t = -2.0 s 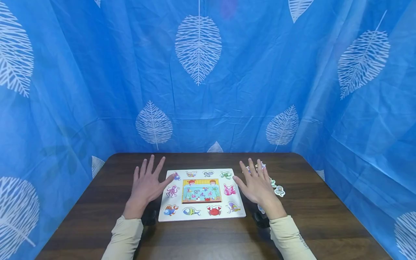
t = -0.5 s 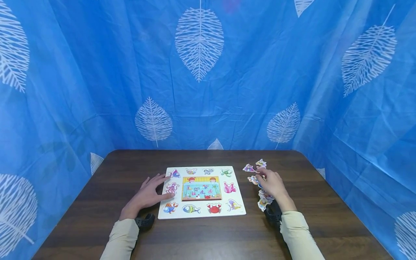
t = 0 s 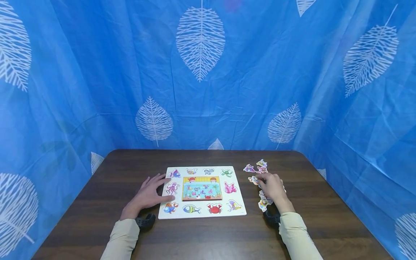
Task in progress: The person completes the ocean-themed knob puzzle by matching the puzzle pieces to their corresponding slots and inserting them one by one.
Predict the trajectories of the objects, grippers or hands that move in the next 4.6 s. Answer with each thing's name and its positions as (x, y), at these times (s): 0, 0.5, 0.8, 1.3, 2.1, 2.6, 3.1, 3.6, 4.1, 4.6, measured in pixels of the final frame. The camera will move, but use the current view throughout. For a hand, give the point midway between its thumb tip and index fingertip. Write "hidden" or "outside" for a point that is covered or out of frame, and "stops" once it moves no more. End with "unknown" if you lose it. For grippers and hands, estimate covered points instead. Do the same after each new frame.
orange hermit crab puzzle piece: (254, 180) (253, 179) (253, 180) (250, 179) (232, 183) (214, 190) (194, 200) (181, 203) (172, 206) (168, 209)
right hand: (259, 179) (257, 179) (257, 180) (253, 179) (233, 184) (214, 191) (196, 200) (183, 204) (174, 207) (169, 209)

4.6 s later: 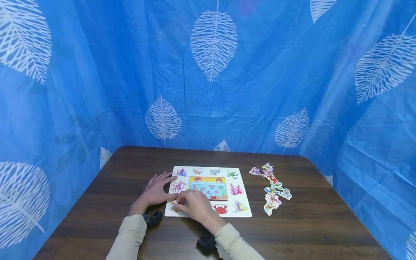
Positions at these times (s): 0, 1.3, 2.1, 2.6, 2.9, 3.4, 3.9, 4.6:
right hand: (175, 207) (175, 208) (173, 205) (177, 194) (186, 186) (211, 171) (229, 165) (247, 160)

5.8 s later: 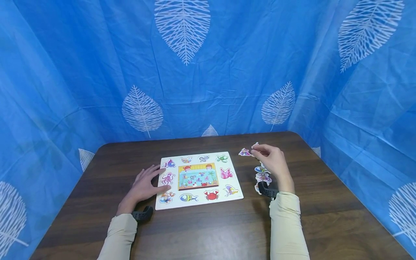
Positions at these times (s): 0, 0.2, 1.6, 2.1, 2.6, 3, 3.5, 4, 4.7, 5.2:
blue striped fish puzzle piece: (261, 169) (261, 169) (261, 169) (260, 170) (256, 165) (249, 163) (240, 164) (230, 166) (215, 173) (204, 181)
right hand: (255, 150) (256, 151) (264, 167) (262, 168) (257, 163) (251, 160) (241, 163) (231, 166) (216, 174) (206, 183)

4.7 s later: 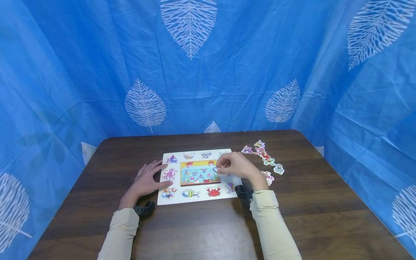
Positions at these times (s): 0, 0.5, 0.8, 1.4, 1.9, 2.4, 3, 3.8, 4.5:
blue striped fish puzzle piece: (218, 170) (207, 178) (202, 183) (192, 192) stops
right hand: (219, 171) (208, 180) (203, 185) (191, 194) (187, 195) (187, 196) (197, 186) (227, 168) (251, 165)

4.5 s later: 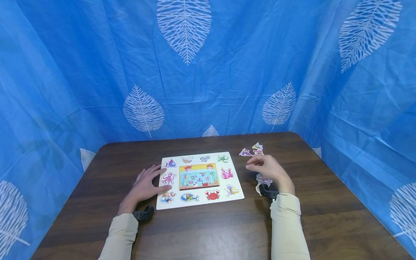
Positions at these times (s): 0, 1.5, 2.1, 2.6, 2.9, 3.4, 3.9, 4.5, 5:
pink octopus puzzle piece: (263, 178) (263, 178) (260, 175) (255, 167) (250, 165) (240, 163) (227, 165) (209, 168) (192, 172)
right hand: (249, 167) (267, 178) (263, 175) (256, 167) (252, 165) (241, 162) (227, 163) (210, 166) (194, 171)

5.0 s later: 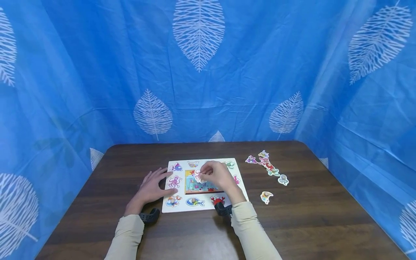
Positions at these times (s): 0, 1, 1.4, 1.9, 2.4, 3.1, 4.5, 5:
pink octopus puzzle piece: (200, 176) (181, 181) (175, 183) stops
right hand: (201, 175) (183, 179) (177, 181) (173, 182) (173, 183) (173, 183) (205, 169) (220, 166)

